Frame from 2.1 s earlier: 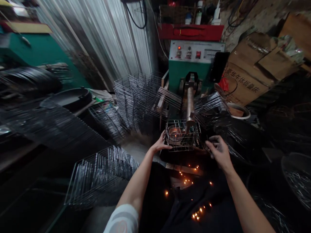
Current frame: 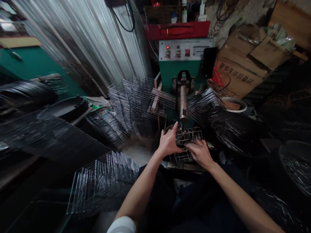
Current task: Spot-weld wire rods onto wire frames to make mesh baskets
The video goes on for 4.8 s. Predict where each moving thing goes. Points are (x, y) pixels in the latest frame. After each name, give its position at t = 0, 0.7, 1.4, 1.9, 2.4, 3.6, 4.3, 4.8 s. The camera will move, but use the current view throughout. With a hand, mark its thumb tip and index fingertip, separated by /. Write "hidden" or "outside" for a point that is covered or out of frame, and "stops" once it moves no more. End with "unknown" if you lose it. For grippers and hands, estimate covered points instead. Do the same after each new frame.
wire mesh basket: (186, 146) (186, 142) (182, 137) (182, 135) (184, 134) (185, 133) (182, 149) (174, 159)
left hand: (182, 149)/(176, 122) (182, 145)/(176, 118) (180, 134)/(175, 111) (170, 120)/(171, 120) (173, 147)/(172, 147) (180, 132)/(180, 137) (172, 158)/(169, 154) (151, 179)/(150, 173)
right hand: (188, 148)/(184, 146) (188, 142)/(185, 139) (189, 130)/(191, 130) (190, 116)/(189, 117) (196, 117)/(198, 119) (197, 116)/(199, 117) (197, 132)/(197, 135) (196, 144)/(197, 147)

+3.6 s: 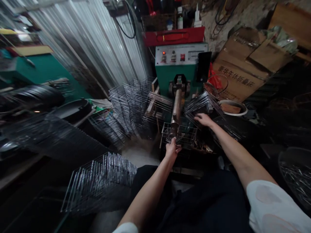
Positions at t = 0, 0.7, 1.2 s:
wire mesh basket: (179, 137) (174, 153) (165, 163)
left hand: (174, 136)/(174, 140) (163, 162)/(162, 158) (140, 183)/(142, 177)
right hand: (193, 119)/(194, 120) (191, 136)/(191, 139) (187, 149)/(189, 151)

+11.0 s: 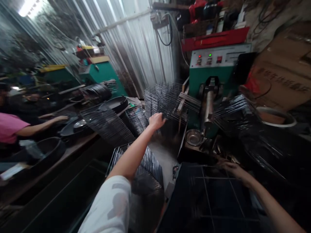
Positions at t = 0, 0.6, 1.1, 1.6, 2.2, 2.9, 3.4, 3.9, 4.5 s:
wire mesh basket: (219, 197) (210, 188) (210, 188) (213, 192) (214, 198) (218, 203) (223, 221) (224, 216) (221, 206)
rectangular wire frame: hidden hidden (250, 111) (286, 172) (218, 205) (220, 206) (223, 215) (226, 207) (220, 207)
left hand: (166, 119)/(163, 117) (181, 102)/(181, 101) (177, 154)/(176, 148) (199, 200)/(195, 171) (192, 184)/(190, 173) (193, 187)/(194, 176) (188, 187)/(191, 170) (199, 183)/(193, 159) (196, 185)/(198, 173)
right hand: (222, 164)/(222, 167) (261, 125)/(262, 124) (264, 115)/(262, 113) outside (247, 200)/(242, 183) (248, 207)/(242, 190) (263, 214)/(256, 200) (261, 200)/(260, 179) (251, 206)/(246, 189)

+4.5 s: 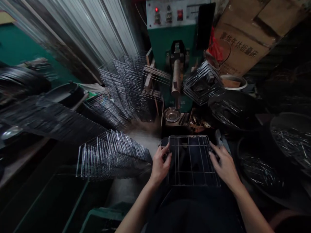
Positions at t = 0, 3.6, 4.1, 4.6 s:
rectangular wire frame: hidden (217, 149) (197, 165) (196, 165)
right hand: (211, 152)/(209, 141) (268, 162)/(261, 167) (234, 177)/(228, 163) (229, 180)/(225, 166)

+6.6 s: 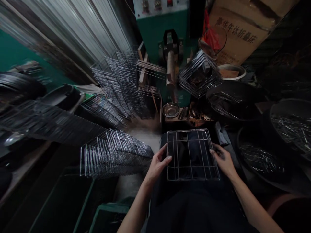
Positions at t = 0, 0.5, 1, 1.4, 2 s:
left hand: (171, 156)/(169, 143) (168, 150)/(167, 142) (169, 150)/(167, 141) (169, 150)/(168, 142) (168, 154)/(168, 143)

